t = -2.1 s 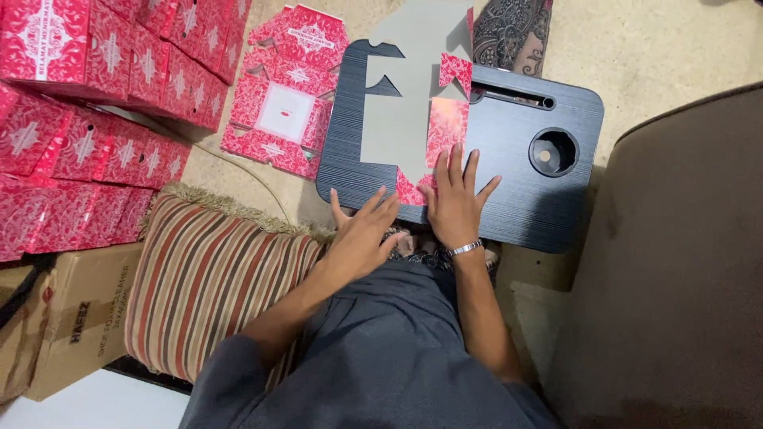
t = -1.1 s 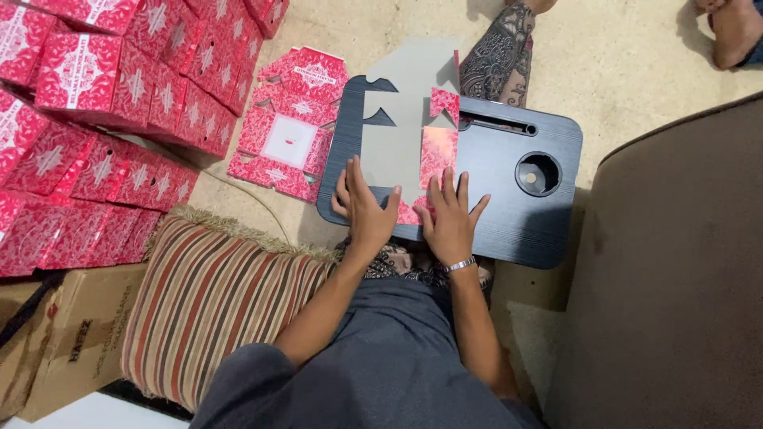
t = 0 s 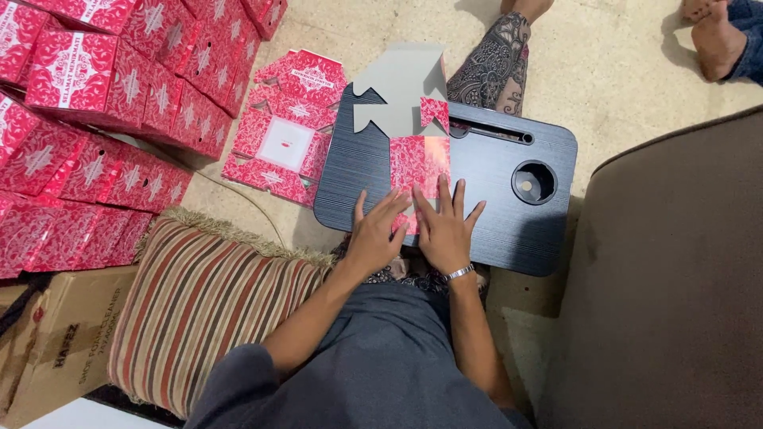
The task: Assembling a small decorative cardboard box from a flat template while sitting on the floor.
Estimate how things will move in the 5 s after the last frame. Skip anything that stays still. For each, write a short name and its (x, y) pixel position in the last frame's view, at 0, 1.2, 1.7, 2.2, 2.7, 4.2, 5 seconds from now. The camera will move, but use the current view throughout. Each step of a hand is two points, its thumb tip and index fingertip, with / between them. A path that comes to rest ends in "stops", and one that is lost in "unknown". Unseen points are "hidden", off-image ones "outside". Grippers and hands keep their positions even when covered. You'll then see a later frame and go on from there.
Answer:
pink patterned cardboard box template: (417, 145) (420, 145) (423, 145) (422, 160) (413, 161) (427, 194) (435, 183)
left hand: (407, 224)/(411, 202) (416, 202)/(397, 141) (422, 206)/(400, 125) (385, 155)/(356, 105) (379, 145)/(359, 104) (400, 201)/(422, 178) (412, 202)/(416, 188)
right hand: (420, 215)/(413, 190) (420, 215)/(415, 189) (422, 215)/(419, 190) (422, 241)/(418, 219) (417, 258)/(408, 217) (418, 195)/(452, 160) (415, 196)/(418, 170)

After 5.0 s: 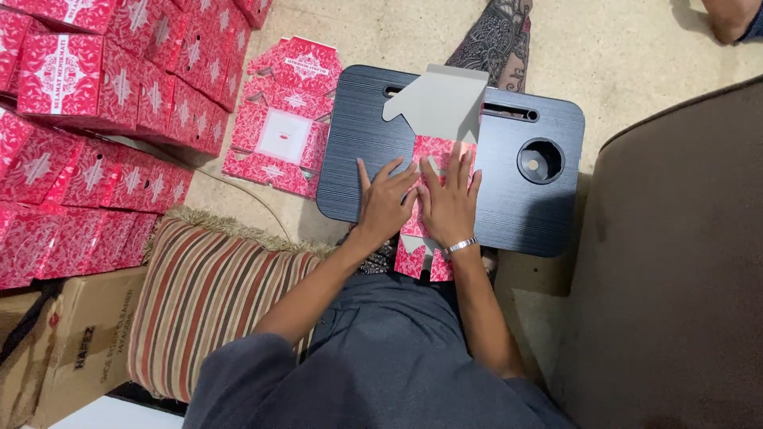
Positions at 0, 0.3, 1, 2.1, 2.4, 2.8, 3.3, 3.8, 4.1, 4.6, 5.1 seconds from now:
pink patterned cardboard box template: (439, 169) (444, 166) (443, 166) (440, 172) (436, 195) (435, 198) (434, 202) (430, 200) stops
left hand: (416, 190)/(420, 175) (417, 187)/(420, 164) (418, 191)/(420, 148) (420, 191)/(411, 160) (415, 163)/(378, 120) (403, 156)/(367, 110) (428, 172)/(433, 154) (415, 177)/(418, 157) (410, 185)/(409, 161) (416, 187)/(417, 139) (420, 170)/(407, 95)
right hand: (420, 184)/(421, 157) (422, 186)/(421, 160) (425, 189)/(422, 160) (423, 190)/(420, 163) (418, 216)/(414, 189) (414, 222)/(412, 195) (413, 214)/(417, 196) (412, 202)/(422, 190) (410, 199)/(407, 163) (412, 196)/(411, 163) (411, 194)/(414, 159)

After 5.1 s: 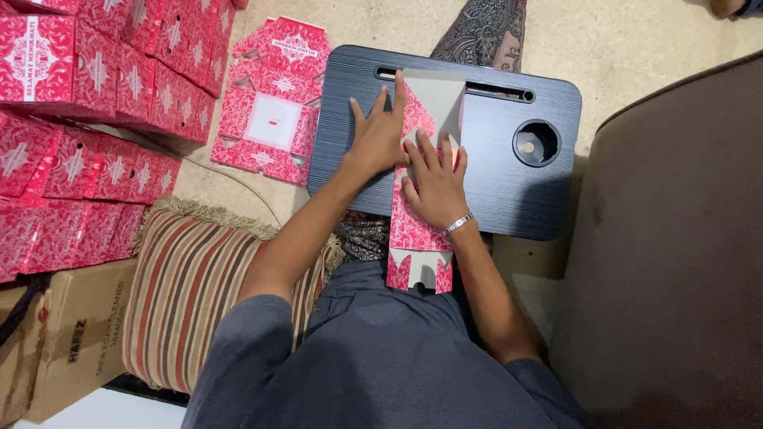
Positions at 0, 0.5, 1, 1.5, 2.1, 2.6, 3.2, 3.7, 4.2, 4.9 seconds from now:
pink patterned cardboard box template: (426, 179) (427, 179) (429, 187) (422, 186) (422, 170) (400, 167) (398, 166) (406, 154) stops
left hand: (413, 153)/(399, 74) (408, 161)/(403, 75) (415, 174)/(403, 120) (401, 187)/(401, 153) (425, 206)/(406, 170) (407, 189)/(389, 185) (419, 199)/(418, 178) (427, 175)/(431, 160) (435, 181)/(429, 149) (434, 184)/(430, 146)
right hand: (405, 178)/(407, 142) (407, 181)/(407, 145) (412, 190)/(409, 154) (403, 187)/(396, 154) (466, 176)/(464, 135) (502, 215)/(500, 191) (469, 211)/(470, 208) (470, 187)/(476, 189) (469, 188)/(476, 179) (464, 189)/(469, 181)

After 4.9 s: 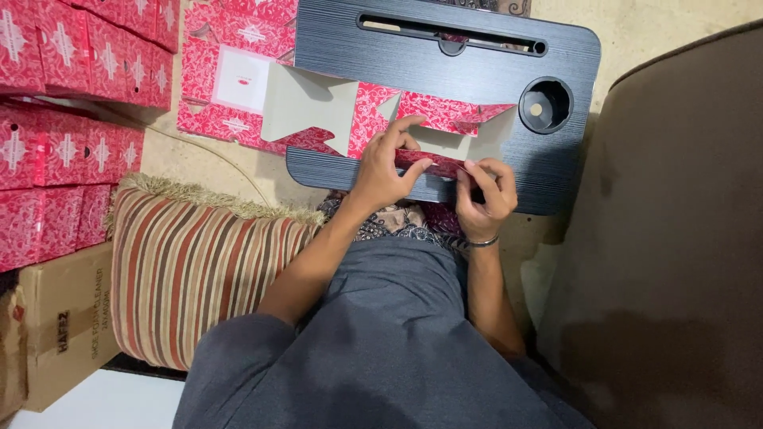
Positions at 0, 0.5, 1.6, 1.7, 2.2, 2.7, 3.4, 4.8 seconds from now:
pink patterned cardboard box template: (393, 124) (395, 121) (398, 122) (397, 121) (401, 121) (404, 121) (399, 123) (426, 102)
left hand: (429, 161)/(424, 118) (430, 163)/(428, 124) (432, 167)/(431, 129) (433, 168)/(432, 130) (434, 172)/(435, 132) (433, 169)/(433, 133) (433, 168)/(427, 167) (425, 153)/(430, 151)
right hand: (462, 167)/(468, 159) (464, 171)/(465, 158) (460, 170)/(470, 171) (463, 170)/(470, 170) (464, 171)/(474, 171) (463, 184)/(485, 152) (459, 165)/(452, 161) (463, 160)/(460, 164)

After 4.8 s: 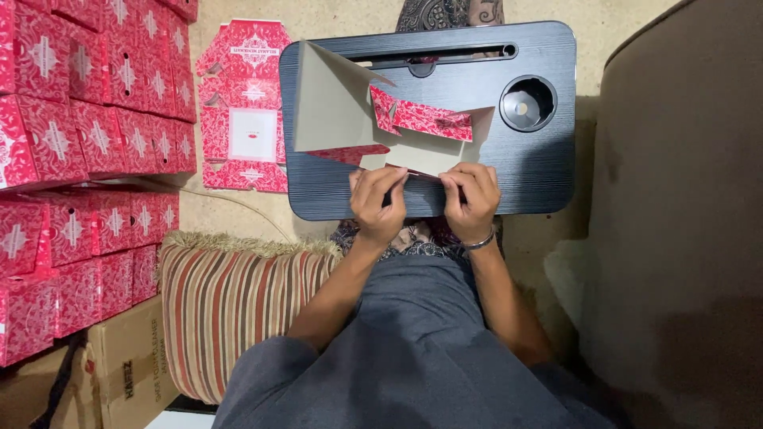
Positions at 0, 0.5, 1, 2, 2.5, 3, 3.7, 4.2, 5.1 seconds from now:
pink patterned cardboard box template: (396, 126) (416, 123) (432, 123) (398, 147) (424, 135) (440, 153) (456, 152) (454, 151) (419, 209)
left hand: (405, 173)/(406, 171) (404, 173)/(418, 161) (416, 183)/(425, 167) (392, 184)/(387, 173) (400, 156)/(400, 156) (402, 183)/(405, 179) (407, 187)/(406, 198) (410, 186)/(406, 197) (413, 236)/(403, 246)
right hand: (443, 173)/(443, 177) (442, 175)/(440, 175) (441, 175)/(440, 174) (390, 219)/(388, 209) (425, 200)/(428, 169) (443, 183)/(457, 157) (481, 174)/(483, 162) (490, 177)/(495, 169) (434, 213)/(428, 218)

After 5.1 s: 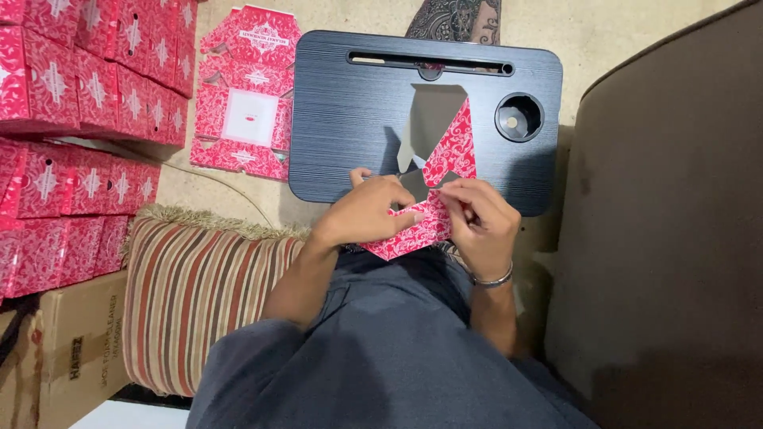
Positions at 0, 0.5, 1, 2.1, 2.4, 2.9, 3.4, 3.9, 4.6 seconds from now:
pink patterned cardboard box template: (427, 188) (416, 201) (420, 183) (428, 178) (432, 176) (433, 176) (421, 139) (424, 166) (406, 225)
left hand: (415, 217)/(404, 227) (417, 223)/(408, 222) (412, 208)/(403, 205) (418, 196)/(403, 174) (419, 198)/(409, 170) (428, 201)/(428, 185) (435, 231)/(438, 205) (404, 186)/(393, 173) (387, 187)/(399, 169)
right hand: (444, 189)/(440, 192) (436, 211)/(427, 214) (417, 232)/(419, 190) (425, 228)/(433, 186) (425, 226)/(435, 185) (425, 227)/(433, 187) (435, 199)/(434, 174) (444, 200)/(480, 164) (464, 205)/(470, 185)

